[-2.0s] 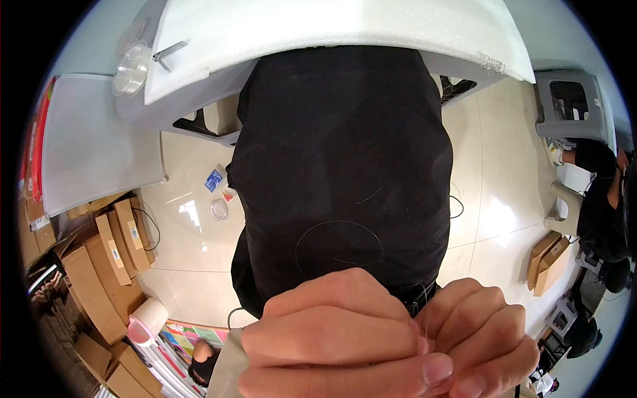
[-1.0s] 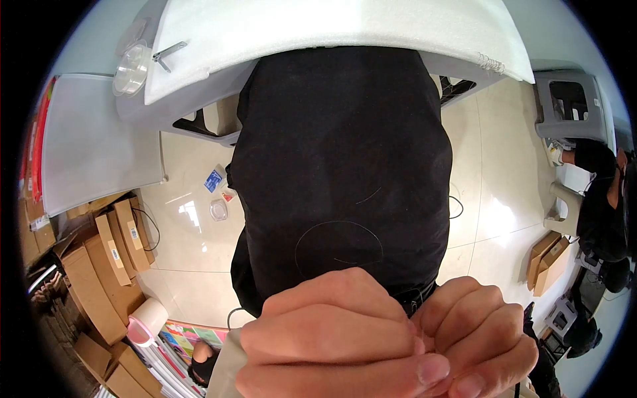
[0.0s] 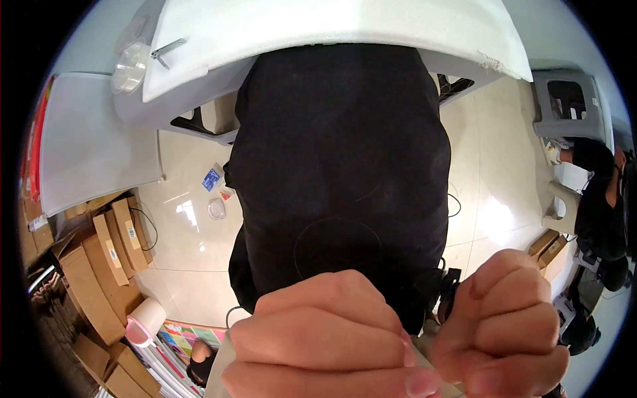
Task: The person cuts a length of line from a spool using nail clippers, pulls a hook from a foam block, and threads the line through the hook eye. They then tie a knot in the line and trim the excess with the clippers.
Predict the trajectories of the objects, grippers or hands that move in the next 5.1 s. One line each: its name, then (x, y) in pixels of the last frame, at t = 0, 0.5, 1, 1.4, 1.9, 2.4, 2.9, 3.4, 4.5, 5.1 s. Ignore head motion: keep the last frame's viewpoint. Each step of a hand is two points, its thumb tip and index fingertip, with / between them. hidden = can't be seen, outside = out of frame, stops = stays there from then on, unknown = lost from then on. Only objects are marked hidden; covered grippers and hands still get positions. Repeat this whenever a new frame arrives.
clear fishing line: (295, 254) (294, 252) (288, 247) (289, 249) (298, 242) (367, 301) (372, 297) (284, 288) (322, 281) (310, 280)
small metal fishing hook: hidden hidden hidden (414, 379) (393, 391) hidden hidden hidden hidden hidden
left hand: (414, 379)/(380, 373) (430, 372)/(435, 359) outside/(365, 351) (390, 381)/(378, 329) (395, 384)/(382, 324) (403, 383)/(379, 363) (426, 377)/(401, 347) (423, 350)/(403, 346) (415, 379)/(407, 359) (421, 377)/(405, 360)
right hand: (417, 392)/(467, 386) (409, 366)/(459, 365) (390, 353)/(451, 360) (381, 395)/(444, 381) (380, 352)/(414, 347) (396, 346)/(421, 337) (404, 359)/(419, 344) (438, 386)/(426, 368) (416, 393)/(406, 366) (423, 395)/(439, 353)

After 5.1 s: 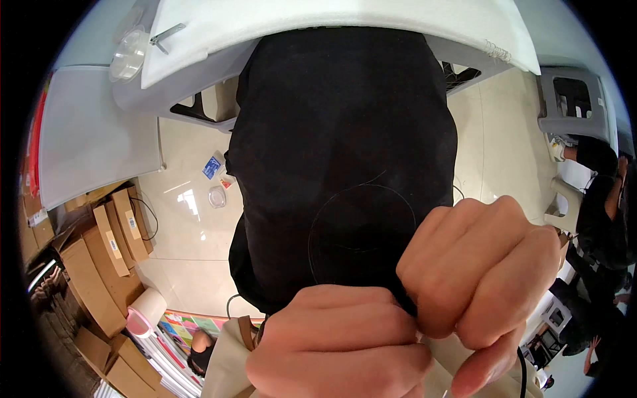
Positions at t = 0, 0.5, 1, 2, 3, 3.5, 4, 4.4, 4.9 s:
clear fishing line: (313, 269) (323, 264) (317, 266) (377, 265) (410, 234) (413, 235) (408, 253) (418, 240) (410, 226)
left hand: (431, 375)/(414, 357) (434, 380)/(418, 355) (417, 391)/(399, 368) (421, 382)/(401, 379) outside/(407, 387) outside outside outside outside
right hand: (432, 395)/(450, 349) (439, 385)/(472, 325) (441, 393)/(487, 313) (469, 349)/(479, 272) (449, 301)/(475, 233) (437, 267)/(472, 225) (434, 286)/(484, 248) (451, 261)/(483, 232) (388, 185)/(468, 205)

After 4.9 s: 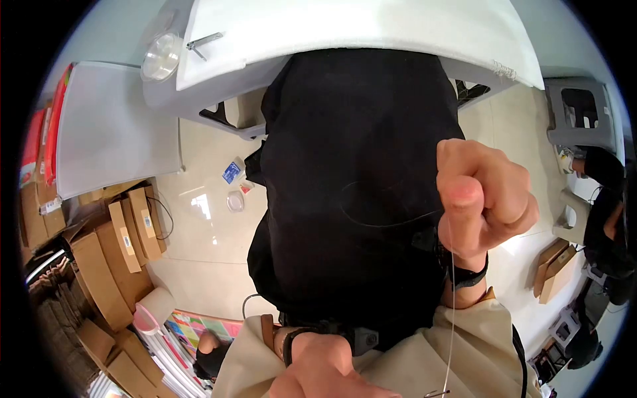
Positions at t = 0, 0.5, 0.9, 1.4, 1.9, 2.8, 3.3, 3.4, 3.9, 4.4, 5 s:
clear fishing line: (430, 214) (428, 208) (429, 219) (429, 297) (412, 208) (448, 238) (452, 382) (472, 350) (479, 315) (483, 278) (487, 291)
left hand: outside outside (397, 390)/(403, 378) (416, 362)/(412, 373) (439, 326)/(410, 315) outside/(411, 371) (420, 374)/(412, 362) (427, 373)/(418, 361) (429, 373)/(412, 360) (430, 376)/(422, 358) (439, 378)/(424, 354)
right hand: (414, 185)/(474, 205) (408, 154)/(466, 186) (397, 155)/(455, 190) (533, 333)/(498, 326) outside/(453, 353) (449, 363)/(483, 283) (517, 363)/(477, 331) (539, 367)/(493, 370) (501, 387)/(473, 392) (431, 382)/(434, 369) (434, 372)/(453, 362)

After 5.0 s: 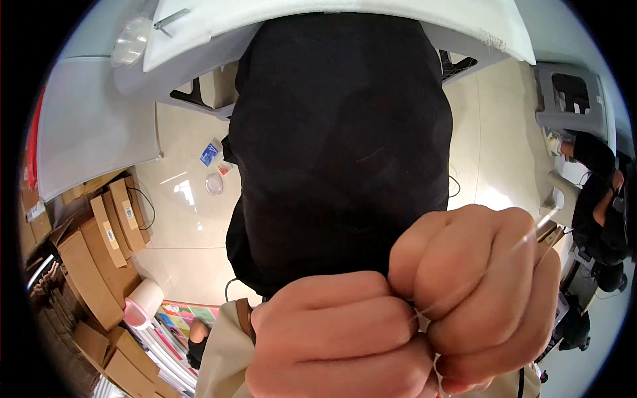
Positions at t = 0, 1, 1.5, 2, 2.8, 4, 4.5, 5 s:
clear fishing line: (483, 274) (431, 284) (391, 290) (424, 121) (359, 210) (341, 152) (397, 161) hidden
small metal fishing hook: hidden (429, 342) (448, 266) (426, 259) (311, 192) hidden hidden hidden
left hand: (425, 377)/(406, 351) (426, 372)/(400, 342) outside/(281, 340) (335, 349)/(294, 260) (291, 248)/(298, 231) (254, 147)/(292, 118) (305, 153)/(358, 154) (387, 185)/(392, 171)
right hand: (419, 373)/(441, 360) (384, 341)/(425, 330) (431, 346)/(455, 296) (448, 322)/(450, 281) (484, 221)/(419, 168) (443, 231)/(428, 190) (453, 125)/(397, 126) (393, 173)/(379, 127)

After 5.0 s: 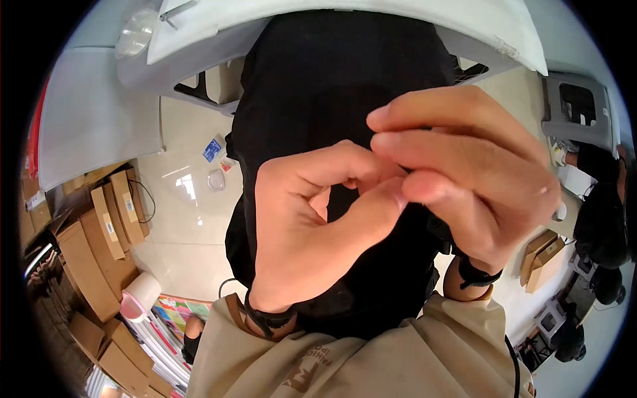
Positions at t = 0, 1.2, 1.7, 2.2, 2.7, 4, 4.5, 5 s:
clear fishing line: hidden (374, 93) (392, 93) (479, 255) (453, 285) (467, 297) (440, 285) (443, 286)
left hand: (398, 196)/(403, 180) (370, 167)/(391, 149) (361, 185)/(369, 158) (369, 192)/(377, 171) (337, 201)/(361, 165) (364, 214)/(381, 172) (354, 207)/(391, 162) (321, 167)/(370, 164)
right hand: (408, 186)/(394, 134) (400, 185)/(420, 177) (401, 208)/(405, 170) (411, 208)/(423, 193) (396, 194)/(413, 192) (405, 194)/(441, 179) (422, 219)/(446, 208) (475, 295)/(496, 256)

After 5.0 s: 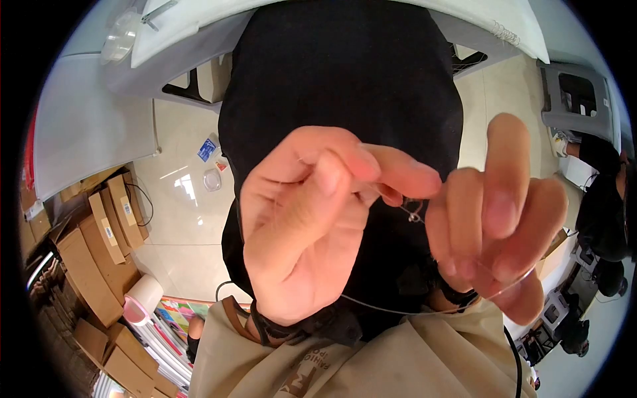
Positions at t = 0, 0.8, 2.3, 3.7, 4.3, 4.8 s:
clear fishing line: (448, 309) (421, 284) (330, 20) (502, 324) hidden hidden
small metal fishing hook: (414, 213) (352, 242) hidden hidden hidden hidden
left hand: (303, 172)/(361, 166) (260, 162)/(335, 122) (389, 360)/(448, 394) (382, 379)/outside (378, 372)/outside outside
right hand: (482, 313)/(507, 267) (452, 290)/(453, 274) (533, 226)/(309, 272) (586, 251)/(532, 298) unknown

